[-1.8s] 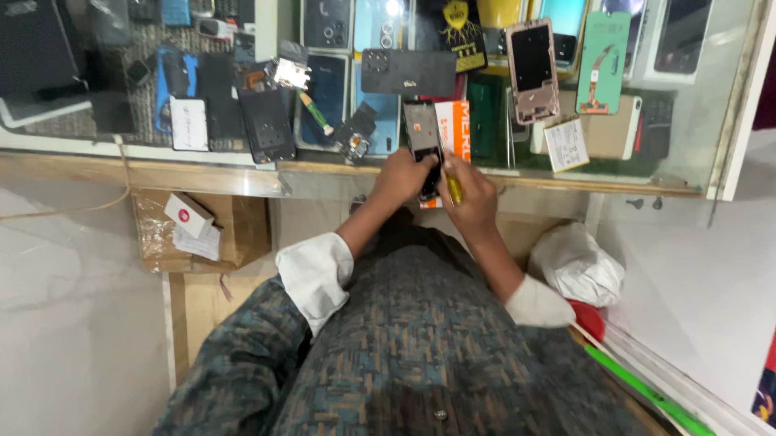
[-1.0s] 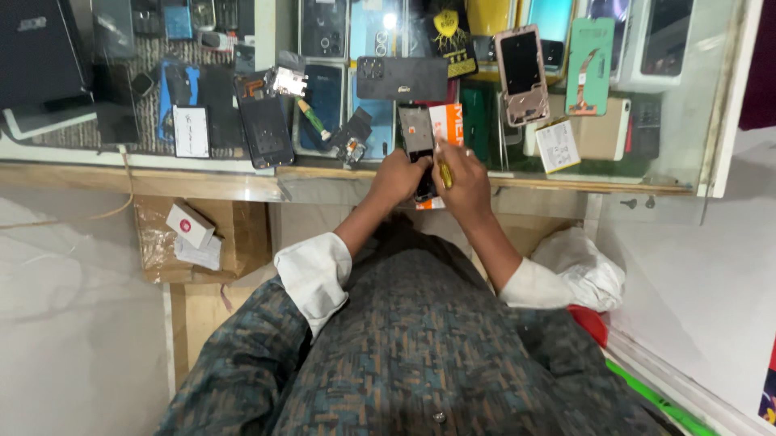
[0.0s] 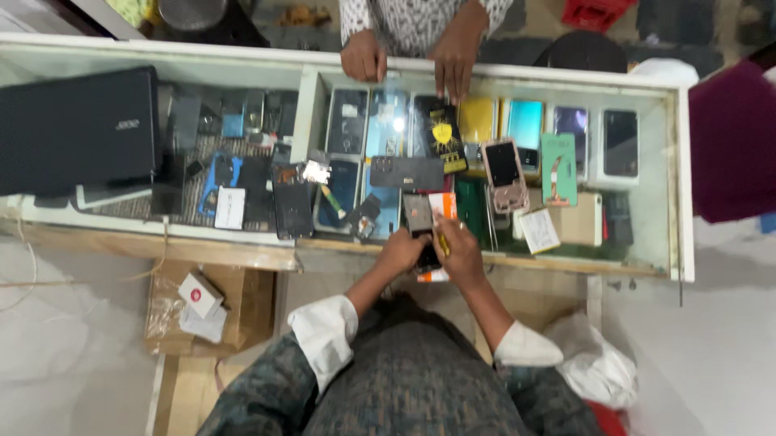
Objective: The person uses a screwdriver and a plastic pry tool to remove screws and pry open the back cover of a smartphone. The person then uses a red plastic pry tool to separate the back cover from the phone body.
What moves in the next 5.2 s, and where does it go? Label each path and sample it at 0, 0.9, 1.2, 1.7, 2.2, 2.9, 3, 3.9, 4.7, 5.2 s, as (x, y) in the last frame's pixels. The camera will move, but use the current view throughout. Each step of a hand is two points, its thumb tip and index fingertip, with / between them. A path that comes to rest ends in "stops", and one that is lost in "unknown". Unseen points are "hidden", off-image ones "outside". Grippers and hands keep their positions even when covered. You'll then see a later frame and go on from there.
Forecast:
yellow-handled screwdriver: (443, 245) (443, 246) (443, 242) (443, 241) (444, 238) (446, 245) (446, 240) (447, 238) (520, 241) (503, 241)
left hand: (430, 235)/(414, 245) (433, 234)/(416, 244) (432, 233)/(418, 243) (432, 232)/(418, 246) (431, 232)/(420, 244) (436, 231)/(419, 241) (435, 231)/(421, 241) (436, 230)/(423, 242) (449, 235)/(439, 229) (434, 252)/(434, 239)
right hand: (433, 230)/(434, 210) (433, 234)/(435, 212) (432, 231)/(434, 209) (432, 231)/(434, 208) (434, 232)/(434, 212) (435, 233)/(436, 210) (436, 232)/(437, 210) (437, 229)/(439, 209) (505, 223)/(518, 238) (493, 238)/(509, 247)

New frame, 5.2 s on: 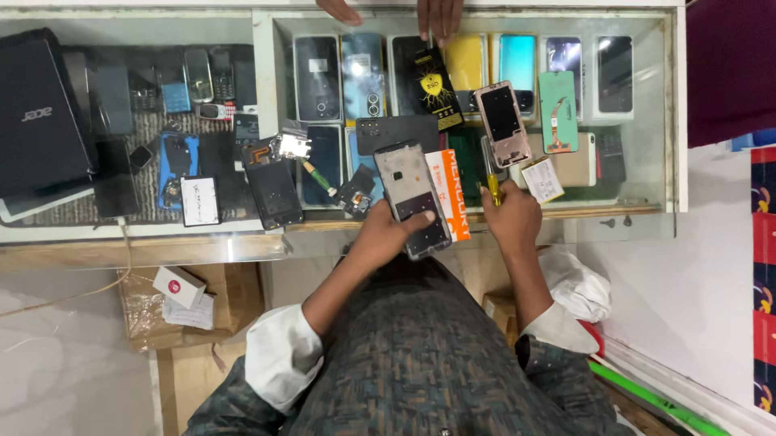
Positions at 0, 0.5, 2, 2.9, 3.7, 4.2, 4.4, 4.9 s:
grey and black smartphone chassis: (411, 200) (418, 230) (477, 211) (449, 217) (484, 248) (506, 266) (495, 264) (446, 240)
yellow-handled screwdriver: (493, 190) (467, 187) stops
slim metal tweezers-like pry tool: (487, 161) (492, 160) hidden (513, 185) (561, 156) (588, 172) (578, 172) (596, 244)
left hand: (430, 216)/(427, 201) (437, 258)/(440, 237) (505, 233)/(485, 224) (467, 239)/(463, 227) (501, 275)/(500, 245) (520, 292)/(523, 254) (508, 291)/(509, 249) (465, 258)/(463, 228)
right hand: (483, 189)/(500, 195) (495, 178)/(504, 179) (499, 154)/(501, 148) (472, 164)/(479, 163) (523, 187)/(509, 185) (552, 211)/(542, 206) (538, 208)/(524, 202) (586, 156)/(636, 86)

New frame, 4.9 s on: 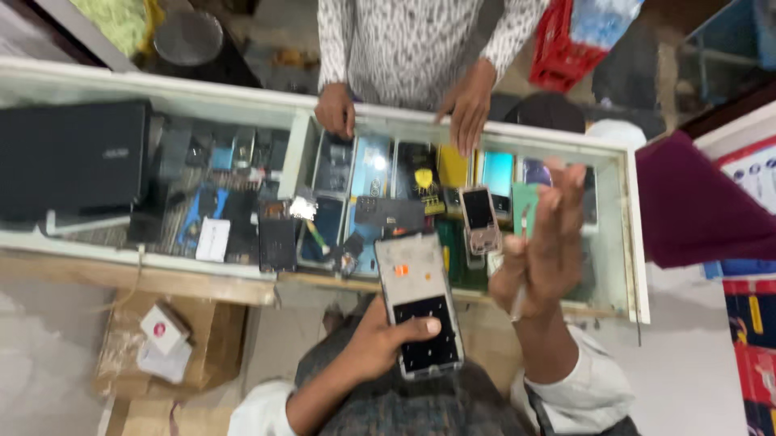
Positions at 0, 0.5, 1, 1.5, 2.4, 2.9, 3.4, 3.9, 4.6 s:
grey and black smartphone chassis: (418, 305) (410, 301) (413, 301) (420, 300) (439, 321) (396, 293) (360, 295) (354, 280) (353, 272)
slim metal tweezers-like pry tool: (519, 300) (643, 355) (504, 305) (496, 274) (493, 305) (450, 278) (423, 287) (415, 272) (418, 256)
left hand: (433, 324)/(436, 298) (427, 323)/(430, 299) (427, 322)/(431, 299) (443, 323)/(442, 302) (393, 267)/(445, 254) (350, 231)/(404, 227) (315, 229)/(373, 231) (300, 217)/(362, 218) (297, 220)/(369, 222)
right hand: (523, 236)/(552, 188) (662, 343)/(752, 348) (481, 250)/(501, 191) (458, 264)/(450, 254) (456, 299)/(452, 293) (417, 273)/(415, 266) (390, 280)/(390, 275) (383, 267)/(385, 260) (388, 242)/(391, 235)

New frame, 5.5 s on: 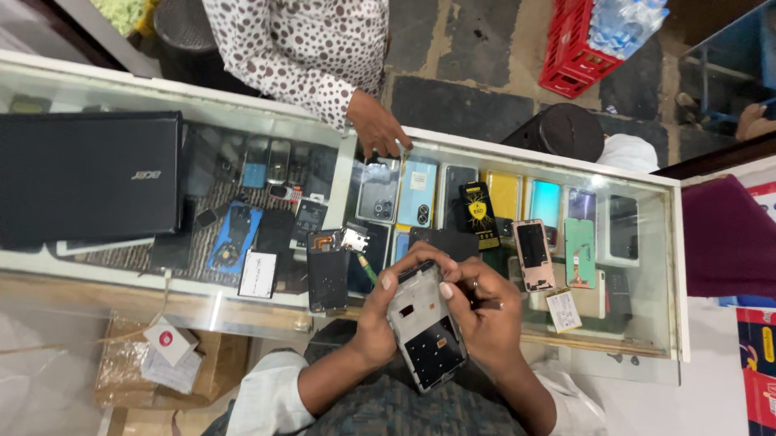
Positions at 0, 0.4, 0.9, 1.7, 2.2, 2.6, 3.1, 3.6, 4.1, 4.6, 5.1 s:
grey and black smartphone chassis: (426, 326) (423, 330) (419, 338) (397, 345) (394, 349) (410, 342) (411, 349) (390, 327) (395, 326) (397, 334) (402, 340)
slim metal tweezers-like pry tool: (478, 299) (474, 305) (481, 320) (475, 320) (466, 311) (558, 332) (548, 346) (524, 335) (479, 344) stops
left hand: (386, 272)/(449, 271) (382, 274)/(442, 274) (367, 289)/(437, 293) (340, 298)/(405, 282) (322, 293)/(391, 292) (354, 257)/(427, 259) (352, 265)/(434, 276) (358, 243)/(426, 258) (386, 249)/(443, 258) (388, 251)/(441, 258) (396, 255)/(449, 264)
right hand: (443, 286)/(449, 280) (438, 285)/(446, 281) (439, 307)/(449, 301) (429, 312)/(434, 303) (422, 308)/(425, 298) (544, 299)/(495, 303) (545, 349)/(541, 328) (551, 383)/(518, 303) (484, 351)/(469, 331) (494, 349)/(465, 334) (500, 353)/(469, 327)

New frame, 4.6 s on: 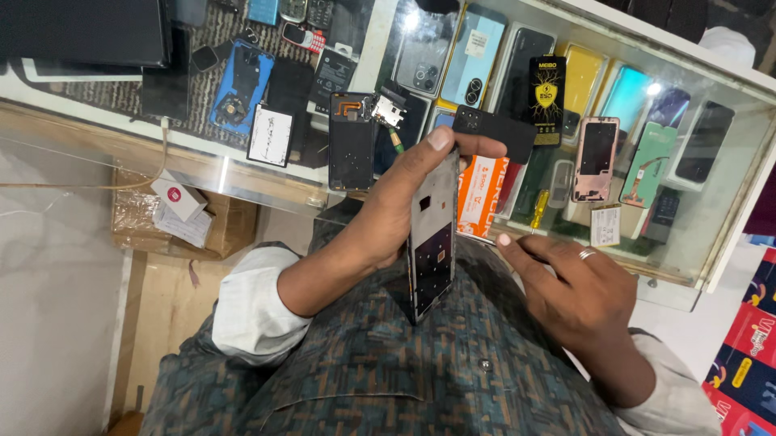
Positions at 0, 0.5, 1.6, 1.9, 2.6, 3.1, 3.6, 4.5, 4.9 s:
grey and black smartphone chassis: (433, 233) (437, 240) (438, 244) (447, 269) (442, 265) (448, 265) (448, 265) (455, 261) (458, 259)
slim metal tweezers-like pry tool: (509, 248) (512, 249) (618, 290) (592, 301) (527, 325) (535, 322) (520, 302) (501, 270) (501, 257)
left hand: (440, 132)/(500, 152) (450, 139)/(507, 160) (443, 139)/(511, 160) (444, 174)/(521, 190) (451, 171)/(512, 171) (459, 169)/(517, 174) (459, 171)/(518, 174) (461, 176)/(519, 163) (464, 181)/(520, 158)
right hand: (529, 260)/(504, 241) (539, 266)/(511, 235) (600, 280)/(623, 248) (605, 315)/(582, 294) (482, 290)/(497, 283) (492, 283)/(505, 283) (486, 262)/(505, 266) (475, 219)/(497, 228) (477, 212)/(496, 218)

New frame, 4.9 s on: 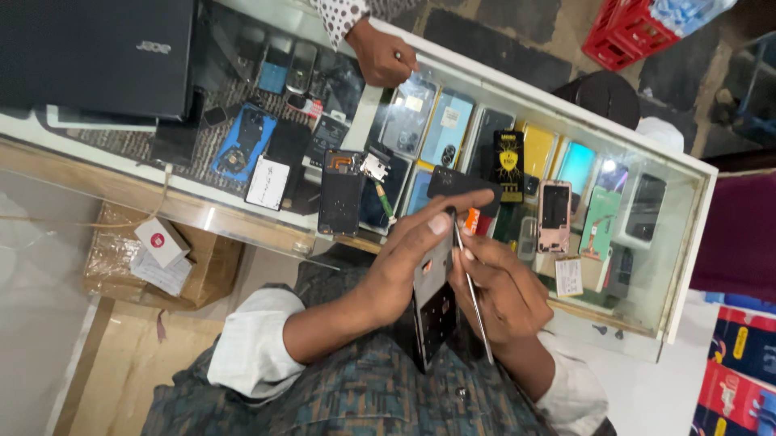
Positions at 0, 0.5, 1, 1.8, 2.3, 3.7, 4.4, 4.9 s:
grey and black smartphone chassis: (434, 291) (433, 293) (435, 298) (438, 294) (439, 293) (456, 318) (480, 333) (530, 352)
slim metal tweezers-like pry tool: (473, 292) (473, 296) (480, 301) (487, 302) (503, 293) (506, 314) (517, 349) (567, 351)
orange and white Mercury package: (469, 223) (469, 223) (469, 223) (469, 223) (469, 223) (469, 223) (499, 253) (509, 264)
left hand: (438, 218)/(486, 205) (435, 218)/(484, 203) (442, 223)/(494, 212) (441, 222)/(495, 210) (447, 226)/(502, 210) (457, 239)/(518, 237) (463, 261)/(521, 249) (516, 284)/(565, 268)
right hand: (451, 252)/(468, 256) (453, 251)/(471, 254) (461, 253)/(477, 260) (466, 248)/(483, 255) (473, 241)/(488, 245) (477, 255)/(495, 260) (493, 296)/(512, 303) (531, 289)/(549, 289)

